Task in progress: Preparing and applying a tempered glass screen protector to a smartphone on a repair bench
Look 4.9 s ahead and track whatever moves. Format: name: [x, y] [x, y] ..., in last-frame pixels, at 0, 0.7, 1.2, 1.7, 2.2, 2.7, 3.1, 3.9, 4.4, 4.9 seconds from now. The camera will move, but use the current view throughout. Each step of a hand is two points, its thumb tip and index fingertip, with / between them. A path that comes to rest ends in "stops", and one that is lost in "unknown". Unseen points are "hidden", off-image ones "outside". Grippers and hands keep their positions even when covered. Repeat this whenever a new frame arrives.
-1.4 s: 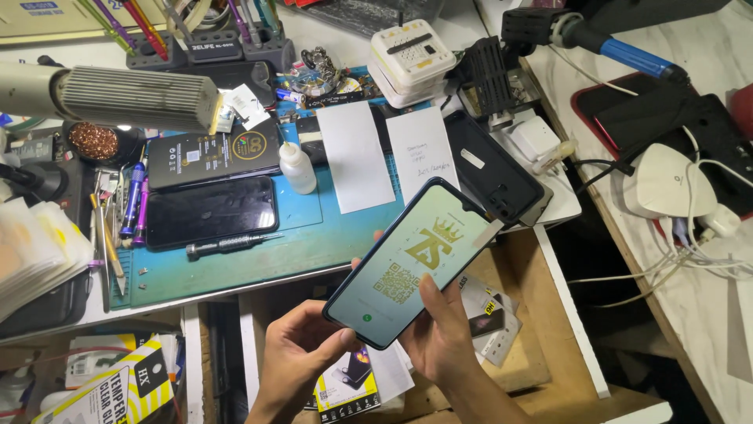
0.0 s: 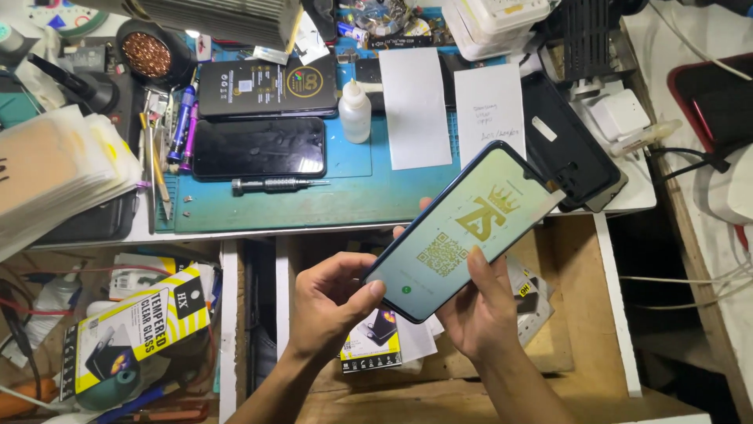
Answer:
blue smartphone with gold logo wallpaper: [458, 232] [462, 229] [464, 232] [457, 237] [453, 242] [453, 243] [451, 243] [453, 243] [463, 255] [462, 261]
clear glass protector with pale tab: [461, 232] [466, 229] [467, 232] [461, 238] [457, 242] [457, 243] [455, 243] [457, 244] [467, 255] [466, 262]
left hand: [383, 285]/[382, 267] [384, 287]/[385, 264] [385, 289]/[386, 266] [383, 291]/[384, 267] [383, 291]/[382, 270] [378, 288]/[377, 268] [377, 289]/[378, 271] [376, 289]/[377, 269] [380, 313]/[379, 286] [387, 330]/[386, 298]
right hand: [475, 254]/[466, 199] [477, 251]/[473, 196] [478, 251]/[461, 202] [478, 255]/[466, 200] [478, 257]/[462, 202] [482, 257]/[459, 203] [475, 257]/[459, 206] [476, 259]/[458, 212] [495, 277]/[464, 217] [493, 277]/[467, 220]

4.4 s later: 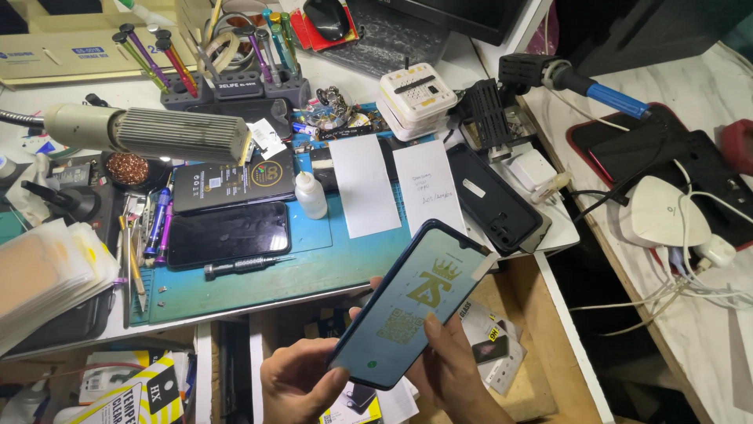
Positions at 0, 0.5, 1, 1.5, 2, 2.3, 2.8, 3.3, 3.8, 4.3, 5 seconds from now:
blue smartphone with gold logo wallpaper: [409, 304] [409, 310] [409, 305] [401, 298] [400, 297] [403, 296] [421, 277] [393, 284] [391, 292] [406, 286] [425, 265]
clear glass protector with pale tab: [413, 304] [413, 309] [413, 305] [404, 298] [403, 298] [406, 297] [432, 276] [407, 278] [398, 294] [324, 264] [251, 262]
left hand: [346, 369]/[344, 343] [351, 383]/[348, 353] [349, 373]/[348, 342] [341, 356]/[341, 332] [342, 359]/[341, 336] [345, 360]/[342, 336] [338, 346]/[327, 298] [345, 360]/[315, 311] [349, 348]/[334, 311] [278, 316]/[271, 299] [200, 262]/[203, 241]
right hand: [430, 319]/[405, 270] [434, 319]/[410, 273] [430, 316]/[407, 268] [421, 309]/[399, 266] [423, 308]/[400, 266] [423, 305]/[399, 267] [427, 295]/[423, 246] [402, 294]/[406, 247] [391, 305]/[384, 265] [439, 293]/[403, 250] [451, 275]/[432, 234]

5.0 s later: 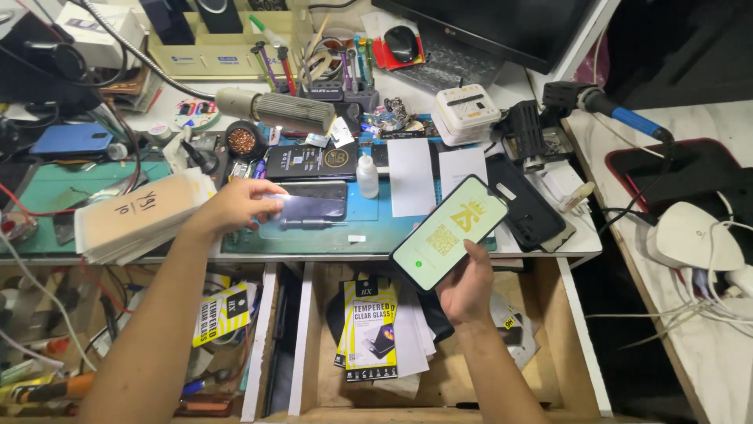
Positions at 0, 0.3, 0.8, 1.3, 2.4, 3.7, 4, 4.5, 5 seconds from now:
blue smartphone with gold logo wallpaper: [449, 232] [438, 238] [431, 245] [406, 261] [398, 251] [392, 243] stops
clear glass protector with pale tab: [315, 220] [307, 205] [292, 203] stops
yellow tempered glass package: [221, 314] [221, 314] [221, 314] [221, 314] [221, 314] [262, 246] [237, 248] [306, 284] [349, 343]
left hand: [282, 208]/[285, 196] [273, 177]/[271, 164] [357, 304]/[344, 253] [397, 316]/[373, 239] [280, 233]/[272, 198] [241, 267]/[242, 245] [224, 273]/[230, 251] [286, 301]/[301, 287] [333, 315]/[353, 297]
right hand: [467, 234]/[459, 209] [445, 239]/[446, 215] [447, 250]/[429, 220] [416, 270]/[396, 245] [412, 260]/[401, 237] [411, 275]/[417, 289] [404, 260]/[394, 277] [399, 263]/[377, 315] [313, 318]/[290, 271]

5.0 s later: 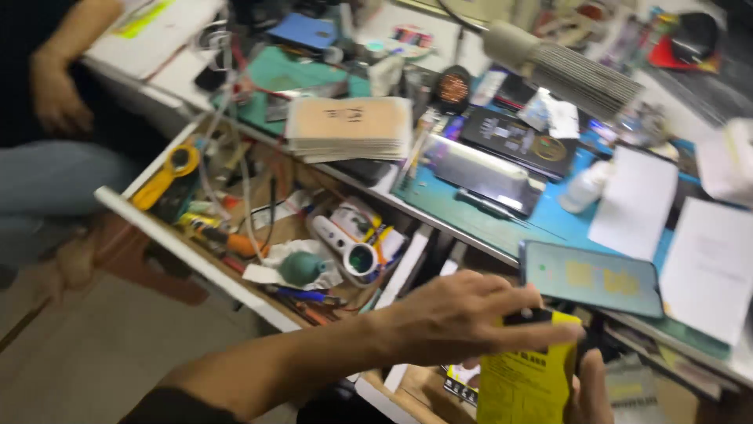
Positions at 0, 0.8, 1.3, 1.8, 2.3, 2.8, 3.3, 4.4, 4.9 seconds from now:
yellow tempered glass package: [529, 371] [549, 371] [552, 387] [646, 420] outside stops
clear glass protector with red tab: hidden hidden hidden [599, 303] [601, 312] [581, 285] [583, 265] [584, 273] [589, 277]
left hand: [518, 328]/[571, 331] [537, 356]/[512, 356] [482, 264]/[506, 247] [565, 298]/[605, 308] [580, 332]/[614, 327] [519, 276]/[515, 253] [533, 259]/[523, 235] [534, 269]/[505, 261] [535, 268]/[515, 266]
right hand: [525, 331]/[491, 256] outside/[549, 308] [603, 349]/[526, 338] [582, 402]/[622, 372] [619, 352]/[569, 326] [639, 314]/[589, 313] [600, 314]/[565, 309] [619, 315]/[567, 301] [617, 312]/[566, 301]

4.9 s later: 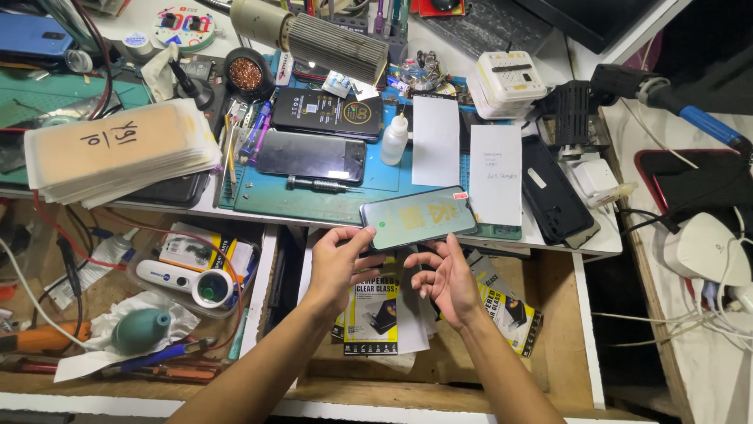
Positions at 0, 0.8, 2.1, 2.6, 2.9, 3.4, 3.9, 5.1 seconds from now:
blue smartphone with gold logo wallpaper: [419, 218] [417, 219] [437, 239] [432, 245] [446, 245] [462, 247] [479, 246] [481, 249]
clear glass protector with red tab: [418, 219] [414, 219] [433, 237] [429, 242] [437, 242] [390, 194] [408, 206] [408, 206]
left hand: [373, 229]/[361, 233] [372, 251]/[364, 234] [388, 259]/[398, 257] [384, 268]/[385, 266] [392, 265]/[393, 252] [339, 212]/[334, 212] [414, 270]/[410, 239] [405, 282]/[416, 258]
right hand: [450, 237]/[417, 242] [433, 226]/[424, 245] [456, 249]/[452, 231] [458, 256]/[441, 208] [468, 244]/[452, 207] [507, 234]/[463, 206] [539, 238]/[476, 203] [564, 255]/[484, 207]

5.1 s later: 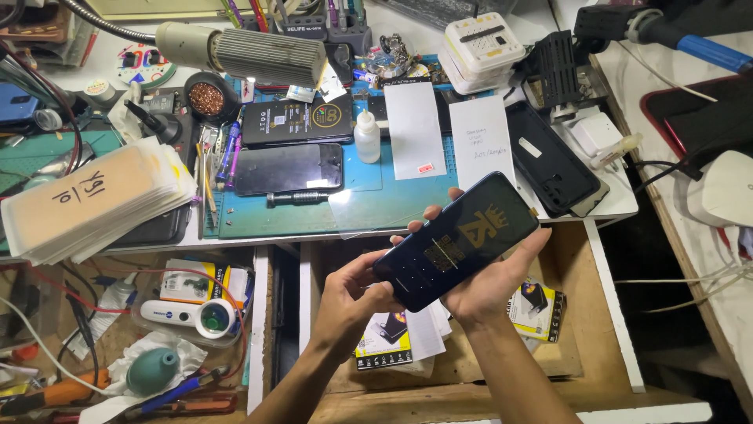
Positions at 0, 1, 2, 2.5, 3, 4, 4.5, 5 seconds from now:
blue smartphone with gold logo wallpaper: [455, 241] [440, 250] [439, 250] [436, 251] [436, 252] [439, 247] [488, 232] [478, 237]
clear glass protector with red tab: [386, 201] [386, 201] [386, 201] [386, 201] [386, 201] [386, 201] [388, 203] [359, 176]
left hand: [389, 286]/[400, 258] [398, 292]/[395, 268] [402, 310]/[382, 252] [392, 299]/[380, 252] [394, 300]/[381, 254] [382, 287]/[375, 241] [369, 239]/[368, 223] [352, 227]/[342, 198]
right hand: [550, 234]/[455, 195] [532, 227]/[436, 199] [520, 238]/[438, 193] [516, 237]/[432, 194] [516, 231]/[431, 196] [519, 232]/[438, 193] [575, 229]/[492, 176] [566, 233]/[482, 182]

